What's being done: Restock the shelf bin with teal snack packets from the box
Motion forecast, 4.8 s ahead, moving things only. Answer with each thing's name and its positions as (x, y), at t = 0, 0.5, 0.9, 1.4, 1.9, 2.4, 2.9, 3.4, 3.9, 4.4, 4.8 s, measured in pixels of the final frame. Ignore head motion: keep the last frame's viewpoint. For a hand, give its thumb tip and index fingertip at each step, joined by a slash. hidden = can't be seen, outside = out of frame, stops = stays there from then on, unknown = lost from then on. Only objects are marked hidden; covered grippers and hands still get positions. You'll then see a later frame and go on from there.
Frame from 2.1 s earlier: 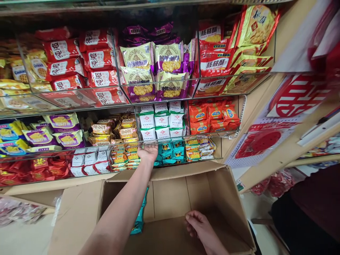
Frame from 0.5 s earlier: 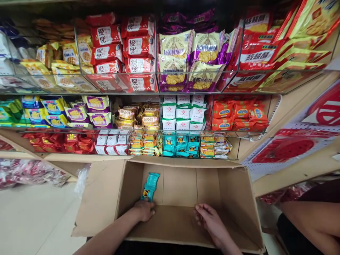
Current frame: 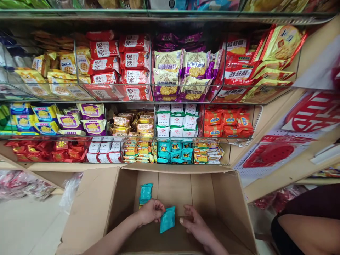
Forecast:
teal snack packet: (168, 220) (182, 205) (184, 196) (186, 197) (187, 206) (180, 168) (186, 157) (188, 158) (189, 157) (189, 155) (187, 158)
left hand: (167, 210)/(165, 213) (178, 195)/(179, 198) (172, 185)/(181, 194) (189, 199)/(187, 187) (191, 201)/(188, 198) (178, 164)/(178, 158) (186, 154)/(185, 153) (186, 156)/(185, 153) (187, 157)/(186, 154) (190, 158)/(189, 156) (176, 181)/(177, 184)
right hand: (181, 217)/(183, 208) (188, 200)/(185, 202) (187, 201)/(186, 194) (196, 196)/(192, 195) (189, 209)/(188, 201) (198, 202)/(195, 201) (193, 215)/(192, 217) (193, 215)/(192, 218) (190, 217)/(190, 220) (192, 215)/(191, 218) (193, 215)/(192, 218)

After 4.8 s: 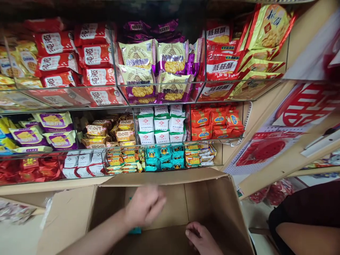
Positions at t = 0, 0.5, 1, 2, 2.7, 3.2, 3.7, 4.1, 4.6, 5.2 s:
teal snack packet: (137, 211) (138, 214) (164, 218) (161, 221) (169, 160) (171, 156) (172, 156) (171, 156) (166, 164) (166, 164)
teal snack packet: (135, 230) (135, 230) (135, 230) (135, 230) (135, 230) (135, 230) (135, 230) (135, 230) (135, 230) (143, 229)
left hand: (163, 199)/(165, 201) (132, 220)/(139, 207) (163, 216)/(165, 218) (157, 215)/(159, 210) (172, 148)/(172, 147) (173, 147)/(171, 148) (175, 146)/(173, 147) (176, 149)/(174, 150) (172, 194)/(168, 195) (143, 231)/(141, 228)
right hand: (187, 230)/(186, 234) (187, 231)/(187, 234) (171, 211)/(172, 220) (166, 225)/(165, 222) (182, 228)/(181, 231) (180, 231)/(178, 234) (181, 231)/(178, 232) (182, 231)/(180, 234) (182, 231)/(181, 235) (180, 231)/(181, 236)

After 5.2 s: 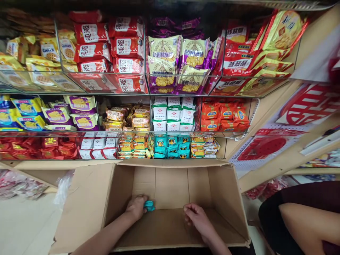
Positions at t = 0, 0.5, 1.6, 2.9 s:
teal snack packet: (149, 206) (184, 206) (158, 148) (160, 151)
left hand: (150, 206)/(148, 204) (183, 195)/(185, 203) (160, 149)/(161, 148) (166, 146)/(164, 143)
right hand: (184, 206)/(185, 211) (190, 191)/(192, 203) (188, 202)/(186, 203) (191, 207)/(190, 211)

